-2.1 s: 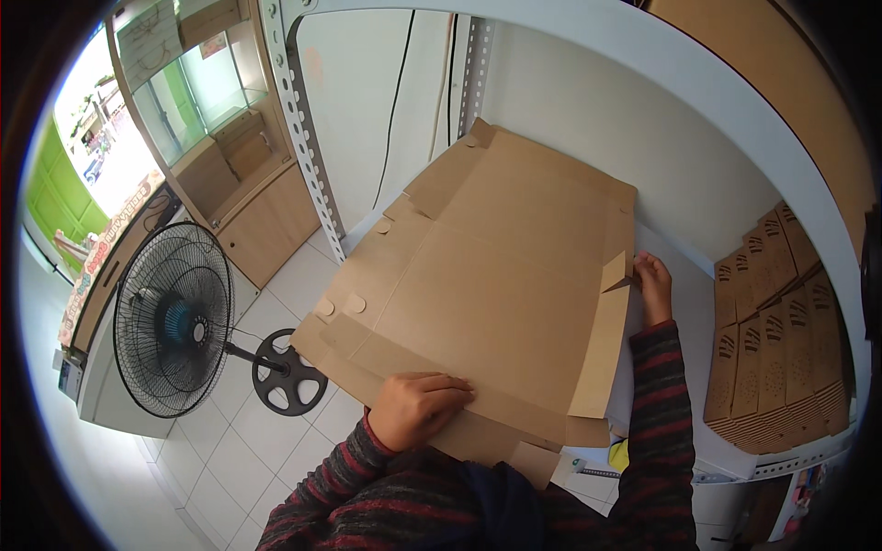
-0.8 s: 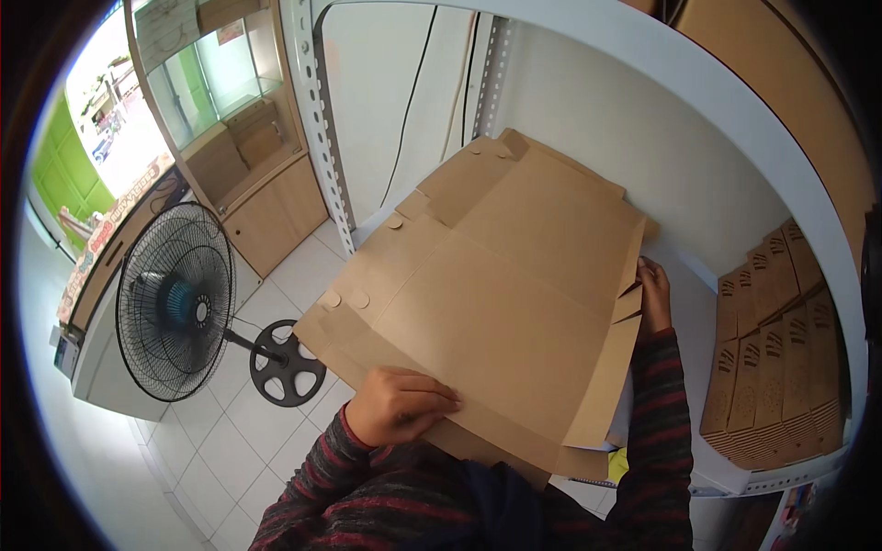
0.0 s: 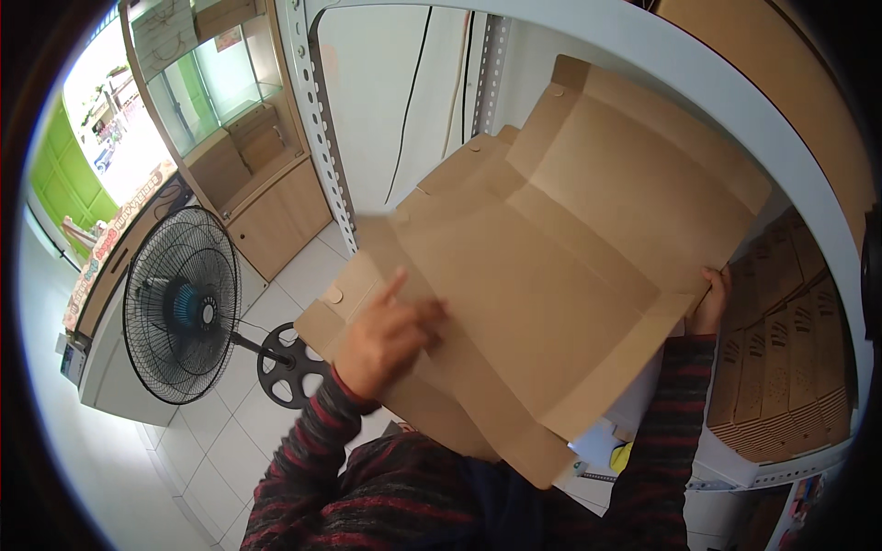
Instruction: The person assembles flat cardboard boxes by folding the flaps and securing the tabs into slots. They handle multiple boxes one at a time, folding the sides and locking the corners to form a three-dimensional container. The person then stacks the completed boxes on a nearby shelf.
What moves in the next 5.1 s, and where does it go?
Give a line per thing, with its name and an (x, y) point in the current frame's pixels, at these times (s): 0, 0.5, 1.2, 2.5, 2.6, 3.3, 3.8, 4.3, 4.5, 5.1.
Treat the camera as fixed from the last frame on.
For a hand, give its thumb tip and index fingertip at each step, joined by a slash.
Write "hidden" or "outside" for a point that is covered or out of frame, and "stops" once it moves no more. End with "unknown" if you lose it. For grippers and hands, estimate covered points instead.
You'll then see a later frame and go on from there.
brown cardboard box blank: (572, 255) (514, 240) (523, 270) (515, 251) (515, 250) (516, 250) (512, 257) (552, 242) (579, 235) (536, 264)
left hand: (415, 338)/(428, 337) (361, 315)/(350, 285) (336, 331)/(346, 287) (531, 305)/(542, 293) (543, 307)/(561, 287) (562, 356)/(585, 324) (539, 376)/(583, 343) (376, 281)/(390, 276) (406, 222)/(423, 217) (411, 306)/(401, 306)
right hand: (706, 267)/(705, 248) (672, 256)/(671, 251) (688, 304)/(683, 281) (646, 324)/(663, 272) (646, 324)/(663, 273) (645, 326)/(659, 272) (645, 279)/(647, 268) (699, 273)/(705, 258) (735, 326)/(744, 311) (599, 410)/(615, 380)

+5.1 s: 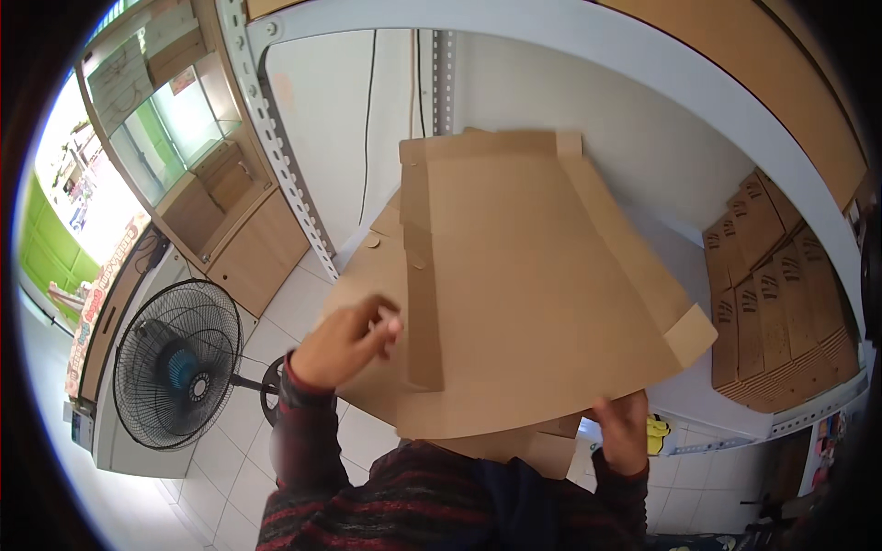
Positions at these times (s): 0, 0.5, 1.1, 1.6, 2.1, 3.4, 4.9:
brown cardboard box blank: (517, 262) (498, 259) (481, 253) (474, 243) (475, 243) (477, 245) (472, 253)
left hand: (401, 323)/(392, 324) (410, 421)/(384, 368) (379, 390)/(383, 364) (348, 372)/(325, 334) (354, 370)/(357, 356) (497, 406)/(519, 360) (349, 380)/(363, 369)
right hand: (602, 393)/(613, 362) (650, 355)/(668, 334) (547, 424)/(564, 382) (556, 414)/(587, 353) (581, 408)/(587, 378) (584, 358)/(598, 341) (572, 381)/(557, 376)

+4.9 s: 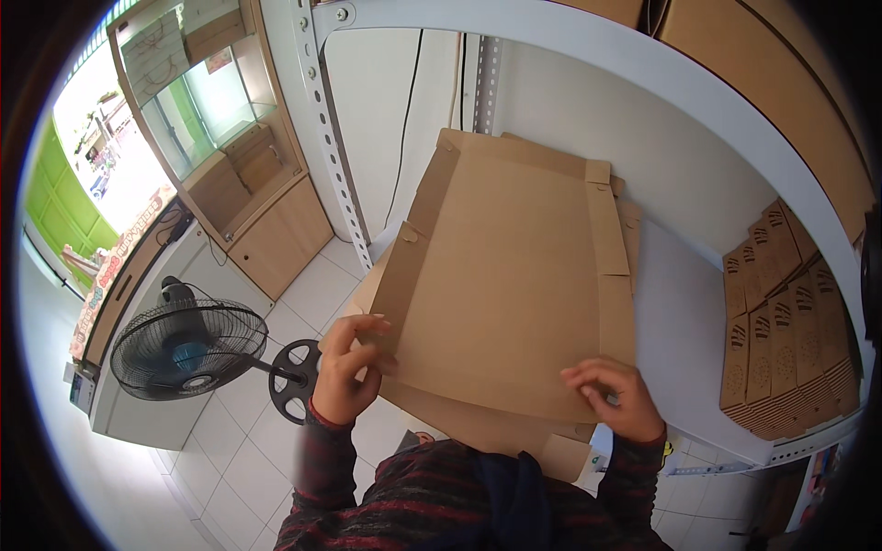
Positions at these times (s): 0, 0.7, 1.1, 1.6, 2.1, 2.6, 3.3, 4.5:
brown cardboard box blank: (507, 255) (506, 258) (572, 257) (560, 303) (578, 300) (526, 285) (576, 295) (564, 296)
left hand: (373, 368)/(390, 359) (426, 384)/(388, 339) (383, 310)/(349, 266) (405, 300)/(377, 260) (475, 351)/(470, 275) (438, 332)/(446, 282) (425, 314)/(443, 269) (398, 317)/(423, 265)
right hand: (590, 388)/(576, 382) (606, 215)/(613, 212) (707, 254)/(707, 247) (669, 371)/(676, 346) (660, 361)/(670, 341) (587, 390)/(592, 329) (660, 373)/(672, 355) (665, 378)/(674, 361)

